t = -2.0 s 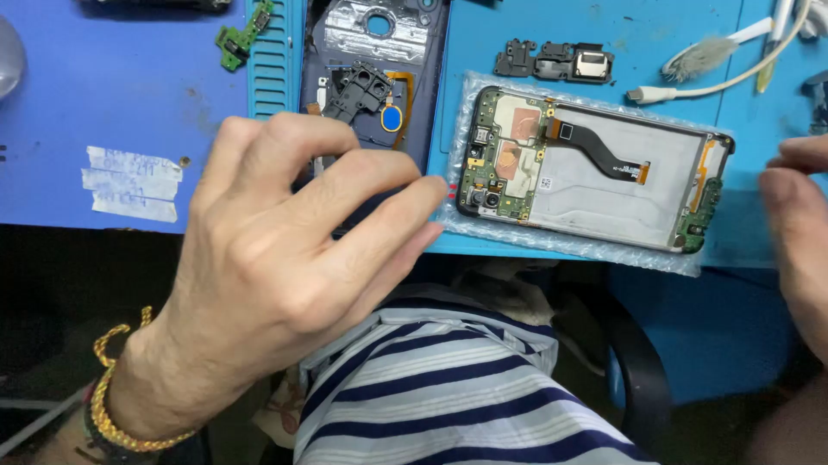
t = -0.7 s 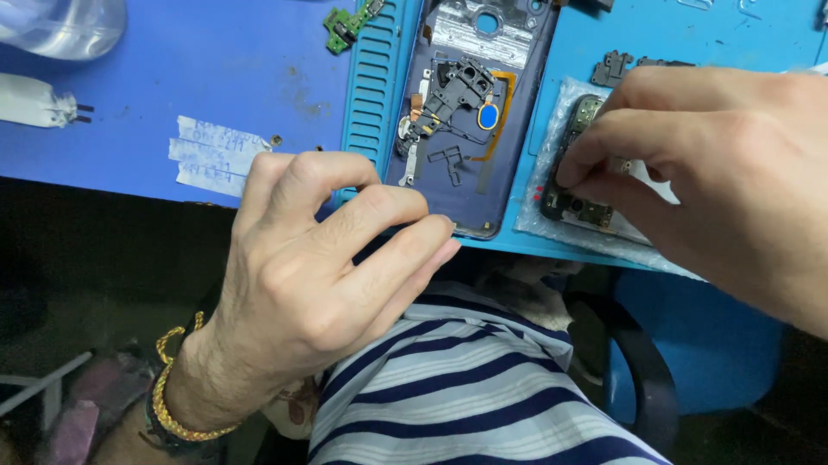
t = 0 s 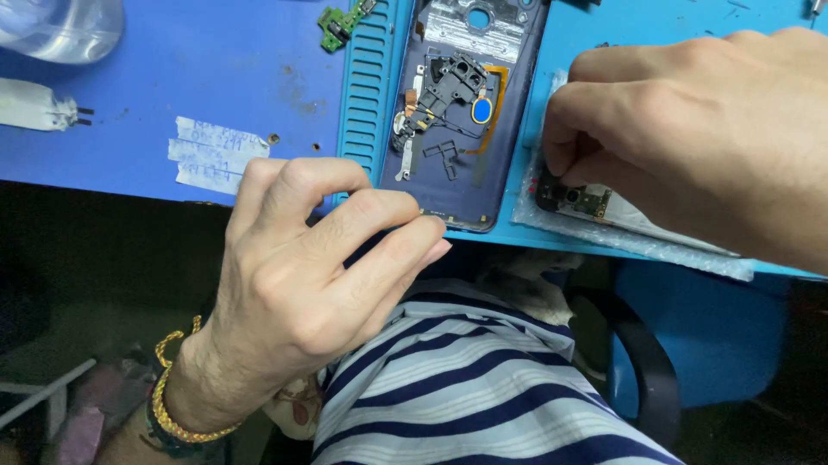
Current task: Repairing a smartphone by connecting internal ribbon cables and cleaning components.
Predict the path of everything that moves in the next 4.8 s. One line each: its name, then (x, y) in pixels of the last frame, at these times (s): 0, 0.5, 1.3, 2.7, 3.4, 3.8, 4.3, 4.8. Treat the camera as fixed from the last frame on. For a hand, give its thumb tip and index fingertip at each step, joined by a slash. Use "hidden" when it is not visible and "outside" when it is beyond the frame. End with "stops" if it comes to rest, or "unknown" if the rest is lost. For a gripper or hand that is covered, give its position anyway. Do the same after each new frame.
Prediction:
left hand: (443, 227)/(419, 228) (500, 229)/(481, 237) (576, 199)/(550, 173) (473, 185)/(457, 185) (517, 179)/(507, 174) (542, 191)/(540, 180) (554, 182)/(555, 174) (449, 134)/(490, 94)
right hand: (578, 161)/(582, 155) (579, 164)/(575, 150) (602, 172)/(602, 175) (617, 173)/(616, 152) (584, 188)/(575, 180) (571, 189)/(576, 187) (573, 177)/(585, 180) (596, 180)/(597, 172)

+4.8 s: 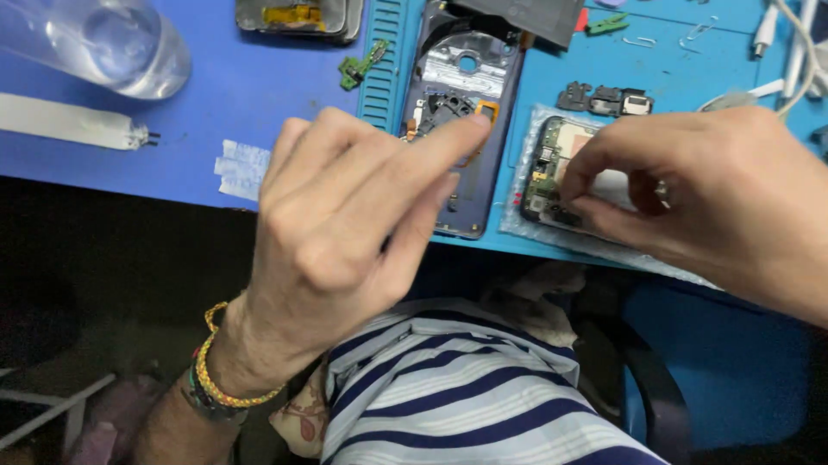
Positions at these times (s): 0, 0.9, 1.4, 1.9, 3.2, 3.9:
black curved-tip tweezers: outside outside (783, 184) (603, 209) (445, 164) (436, 167)
square silver-rimmed camera module: (569, 214) (464, 217) stops
left hand: (444, 157)/(474, 126) (379, 184)/(385, 156) (375, 109)/(386, 101) (423, 164)/(411, 155) (412, 196)/(399, 202) (411, 195)/(395, 211)
right hand: (579, 201)/(579, 194) outside unknown

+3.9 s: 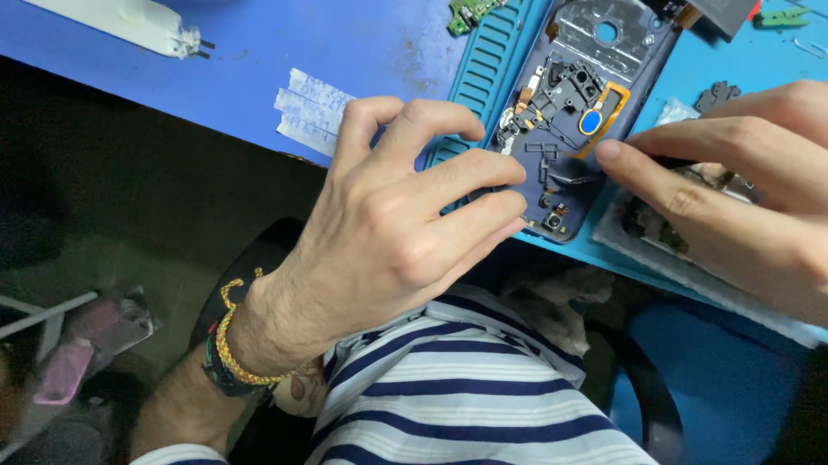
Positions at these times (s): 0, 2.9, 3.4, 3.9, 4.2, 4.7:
black curved-tip tweezers: (598, 174) hidden hidden hidden hidden (788, 378)
thin black plastic camera bracket: (542, 161) hidden hidden hidden (688, 225) (781, 263)
left hand: (529, 195)/(500, 209) (594, 201)/(555, 190) (614, 211)/(572, 166) (597, 164)/(596, 179) (708, 205)/(698, 205) (793, 231)/(775, 227)

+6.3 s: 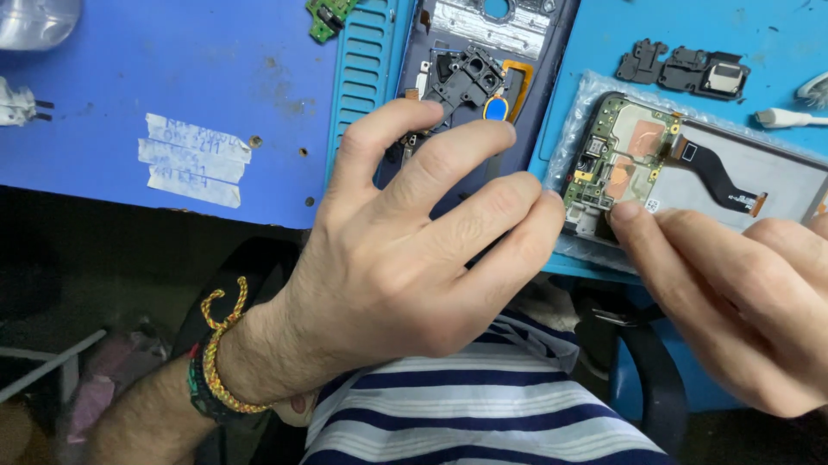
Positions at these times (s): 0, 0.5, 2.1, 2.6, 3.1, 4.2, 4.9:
black curved-tip tweezers: (634, 319) (627, 312) hidden (729, 334) (683, 339) (669, 314) (669, 301)
left hand: (525, 209)/(538, 208) (550, 201)/(545, 209) (546, 215)/(551, 206) (580, 186)/(559, 207) (613, 225)/(581, 191) (598, 257)/(562, 202) (603, 220)/(587, 168)

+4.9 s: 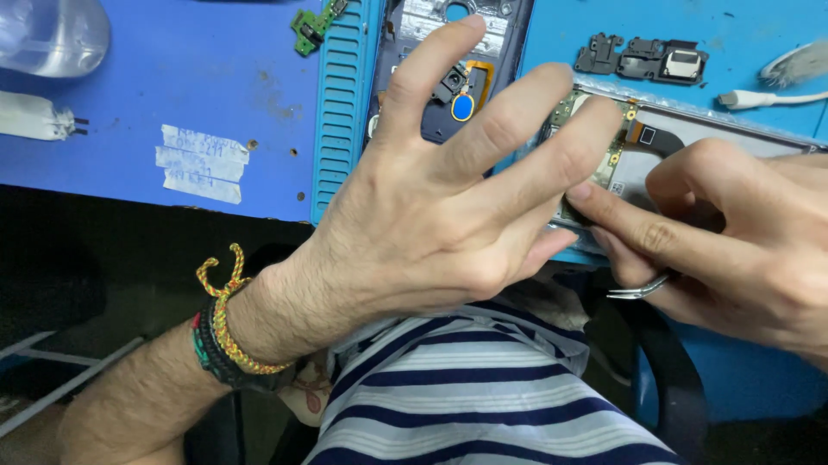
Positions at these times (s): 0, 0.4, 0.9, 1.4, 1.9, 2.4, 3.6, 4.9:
black curved-tip tweezers: (653, 284) (672, 270) (694, 236) (738, 201) (734, 220) (730, 227) (570, 269) hidden
small black camera module: hidden hidden (427, 210) (427, 210) (466, 211) (507, 212) hidden hidden
left hand: (585, 208)/(558, 155) (602, 272)/(556, 146) (345, 191)/(363, 149) (402, 181)/(376, 207) (408, 131)/(408, 180) (519, 143)/(485, 166) (542, 137)/(519, 201) (550, 213)/(557, 178)
right hand: (625, 231)/(578, 170) (620, 229)/(572, 175) (626, 221)/(580, 170) (703, 217)/(669, 145) (696, 225)/(676, 170) (700, 235)/(673, 169) (609, 245)/(554, 215) (599, 244)/(606, 258)

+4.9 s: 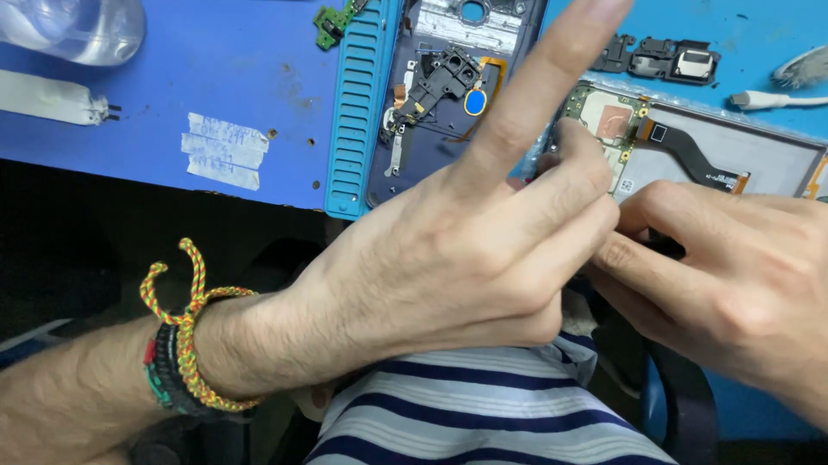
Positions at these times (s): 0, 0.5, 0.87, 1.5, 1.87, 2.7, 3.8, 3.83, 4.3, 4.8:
black curved-tip tweezers: hidden (570, 249) (587, 261) (629, 271) (635, 272) (629, 279) (600, 253) (600, 253) (598, 250) (603, 243)
left hand: (546, 195)/(557, 165) (569, 164)/(603, 105) (402, 169)/(398, 170) (433, 153)/(418, 200) (449, 167)/(425, 194) (516, 126)/(575, 127) (577, 170)/(588, 142) (581, 170)/(592, 138) (597, 154)/(572, 141) (568, 173)/(583, 154)
right hand: (598, 233)/(605, 249) (602, 241)/(562, 203) (620, 269)/(555, 201) (637, 274)/(599, 215) (645, 276)/(607, 217) (643, 275)/(607, 228) (631, 240)/(595, 185) (629, 239)/(593, 184) (623, 232)/(588, 180) (623, 224)/(596, 194)

